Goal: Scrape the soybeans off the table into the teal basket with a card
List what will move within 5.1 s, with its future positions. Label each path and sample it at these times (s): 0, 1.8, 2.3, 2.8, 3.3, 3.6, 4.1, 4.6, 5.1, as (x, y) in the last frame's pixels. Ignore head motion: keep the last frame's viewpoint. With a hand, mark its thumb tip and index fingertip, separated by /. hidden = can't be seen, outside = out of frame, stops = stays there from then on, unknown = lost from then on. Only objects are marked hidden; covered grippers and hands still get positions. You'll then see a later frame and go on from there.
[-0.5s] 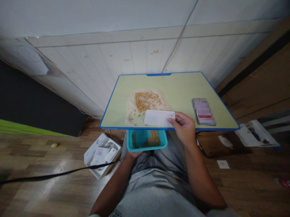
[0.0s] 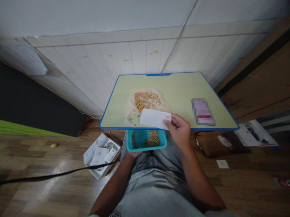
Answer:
white card: (156, 119) (170, 109) (168, 110) (167, 111) (167, 111) (168, 112) (162, 113) (157, 114) (152, 118)
right hand: (162, 119)/(163, 116) (176, 111)/(176, 109) (175, 112)/(175, 110) (174, 113)/(174, 111) (174, 113)/(175, 111) (173, 113)/(176, 111) (168, 114)/(170, 112) (164, 115)/(163, 113) (159, 118)/(159, 116)

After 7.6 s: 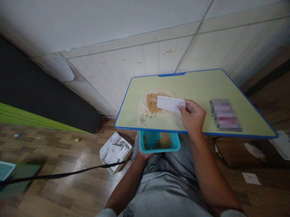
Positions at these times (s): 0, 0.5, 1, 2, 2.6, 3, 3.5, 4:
white card: (171, 104) (168, 102) (172, 106) (172, 110) (171, 113) (174, 114) (177, 115) (177, 117)
right hand: (178, 106)/(177, 104) (175, 104)/(173, 101) (178, 106)/(177, 104) (180, 110)/(178, 108) (178, 113)/(177, 111) (182, 114)/(181, 112) (185, 115)/(185, 114) (184, 116)/(186, 115)

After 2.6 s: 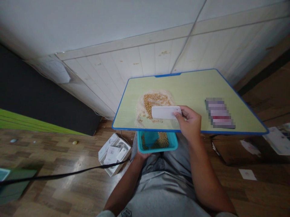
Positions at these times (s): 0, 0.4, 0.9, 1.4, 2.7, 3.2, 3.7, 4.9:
white card: (166, 113) (170, 114) (173, 115) (173, 117) (170, 121) (173, 119) (174, 118) (176, 120)
right hand: (173, 112)/(172, 111) (178, 113)/(177, 111) (180, 115)/(180, 113) (179, 116)/(181, 114) (176, 119)/(177, 117) (179, 118)/(181, 117) (178, 118)/(181, 116) (181, 119)/(184, 117)

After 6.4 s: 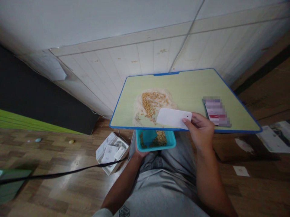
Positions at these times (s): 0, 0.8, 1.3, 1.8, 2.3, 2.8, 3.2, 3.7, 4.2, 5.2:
white card: (174, 118) (168, 121) (172, 115) (171, 116) (170, 118) (175, 112) (171, 112) (170, 113) (167, 113) (167, 115)
right hand: (179, 118)/(182, 116) (173, 120)/(175, 118) (178, 116)/(179, 114) (176, 117)/(178, 114) (176, 118)/(177, 115) (180, 113)/(183, 111) (177, 112)/(179, 110) (176, 113)/(177, 111) (173, 112)/(174, 111) (172, 114)/(174, 112)

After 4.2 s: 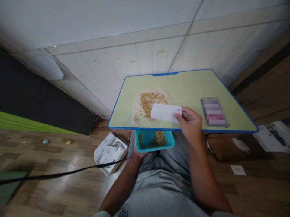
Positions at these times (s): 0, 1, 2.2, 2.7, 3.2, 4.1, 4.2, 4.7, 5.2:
white card: (166, 113) (165, 115) (165, 119) (163, 120) (163, 120) (160, 121) (160, 122) (172, 113) (163, 119)
right hand: (172, 112)/(173, 111) (171, 114)/(173, 112) (170, 117)/(171, 116) (168, 118)/(170, 117) (168, 118)/(169, 116) (167, 119)/(168, 117) (166, 121)/(167, 119) (176, 114)/(179, 112) (168, 119)/(169, 117)

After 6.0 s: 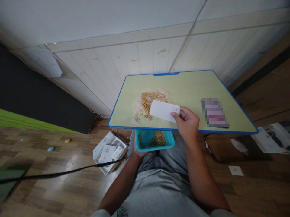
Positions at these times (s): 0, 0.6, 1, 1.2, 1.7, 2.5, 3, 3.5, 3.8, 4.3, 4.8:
white card: (164, 112) (162, 113) (162, 115) (162, 117) (165, 116) (159, 118) (171, 108) (165, 107) (164, 107) (163, 112) (167, 118)
right hand: (169, 111)/(171, 109) (168, 112)/(168, 111) (168, 114)/(168, 113) (168, 116)/(168, 115) (170, 115)/(172, 114) (164, 118)/(165, 116) (176, 109)/(177, 107) (170, 108)/(171, 106) (170, 109)/(170, 106) (169, 111)/(169, 109) (173, 116)/(174, 115)

